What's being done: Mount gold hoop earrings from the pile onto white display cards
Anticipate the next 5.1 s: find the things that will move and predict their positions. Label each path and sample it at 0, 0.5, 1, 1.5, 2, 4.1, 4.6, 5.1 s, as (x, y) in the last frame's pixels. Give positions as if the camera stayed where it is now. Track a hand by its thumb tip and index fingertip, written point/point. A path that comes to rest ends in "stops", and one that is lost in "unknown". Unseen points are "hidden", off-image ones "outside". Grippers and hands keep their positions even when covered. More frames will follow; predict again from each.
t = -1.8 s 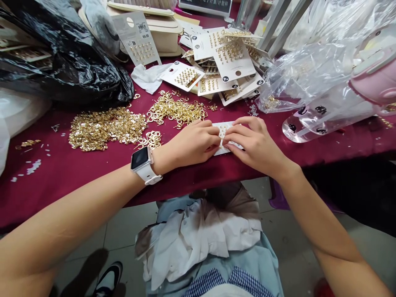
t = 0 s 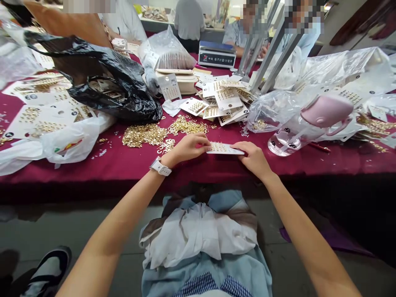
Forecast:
white earring display card: (224, 149) (218, 140) (218, 142) (215, 142) (222, 134) hidden hidden hidden
white earring display card: (170, 87) (170, 87) (170, 87) (170, 87) (170, 87) hidden (177, 85) (188, 87)
left hand: (212, 147)/(211, 150) (203, 134)/(202, 123) (208, 149)/(202, 121) (208, 156)/(204, 121) (205, 143)/(199, 118) unknown
right hand: (232, 151)/(229, 146) (232, 140)/(225, 139) (229, 141)/(223, 141) (229, 145)/(222, 139) (231, 137)/(226, 136) (209, 110)/(210, 116) (211, 109)/(210, 116) (213, 107)/(214, 114)

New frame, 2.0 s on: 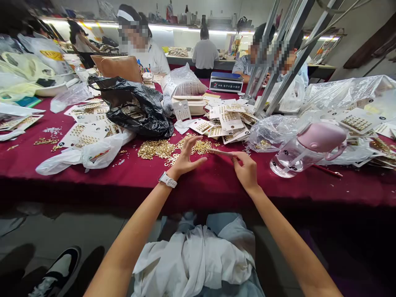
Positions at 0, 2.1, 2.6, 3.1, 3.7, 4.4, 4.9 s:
white earring display card: (182, 111) hidden (188, 109) (196, 111) (211, 116) (156, 107) (155, 111)
right hand: (231, 155)/(227, 155) (213, 130)/(214, 136) (216, 129)/(214, 135) (218, 128)/(218, 133) (209, 130)/(208, 127) unknown

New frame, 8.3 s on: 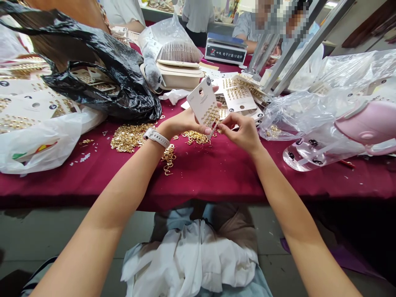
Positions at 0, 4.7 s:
left hand: (212, 134)/(219, 83) (210, 110)/(218, 84)

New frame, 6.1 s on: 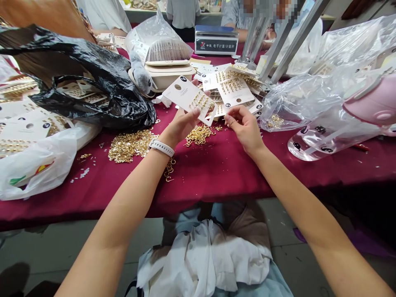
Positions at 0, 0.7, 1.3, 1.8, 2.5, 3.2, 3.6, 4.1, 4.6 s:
white earring display card: (191, 99) (201, 108) (204, 110) (205, 114) (209, 119) (203, 110) (199, 106) (205, 108) (215, 107)
left hand: (202, 108)/(203, 78) (210, 125)/(217, 94) (213, 129)/(221, 97) (212, 129)/(221, 101) (206, 122)/(226, 117) (208, 115)/(219, 93) (218, 126)/(218, 90) (223, 134)/(221, 93) (228, 139)/(218, 103)
right hand: (222, 115)/(227, 116) (222, 123)/(217, 125) (225, 123)/(217, 130) (227, 126)/(212, 133) (222, 124)/(211, 135) (230, 117)/(221, 113) (216, 123)/(218, 116) (218, 124)/(218, 123) (215, 129)/(217, 127)

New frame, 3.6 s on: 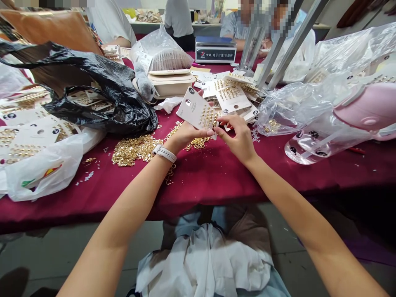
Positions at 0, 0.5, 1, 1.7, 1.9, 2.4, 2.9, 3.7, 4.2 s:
white earring display card: (198, 113) (203, 114) (214, 114) (233, 109) (241, 108) (240, 107) (236, 106) (233, 112) (229, 115)
left hand: (215, 132)/(215, 98) (220, 139)/(218, 101) (226, 144)/(216, 110) (222, 120)/(222, 104) (218, 118)/(216, 112) (221, 125)/(220, 120) (223, 126)/(220, 122) (215, 127)/(216, 126) (211, 127)/(214, 127)
right hand: (214, 129)/(216, 122) (216, 129)/(216, 129) (214, 134)/(215, 132) (219, 125)/(220, 122) (221, 124)/(224, 120) (222, 125)/(222, 119) (220, 125)/(222, 123) (217, 129)/(218, 125) (217, 130)/(215, 123)

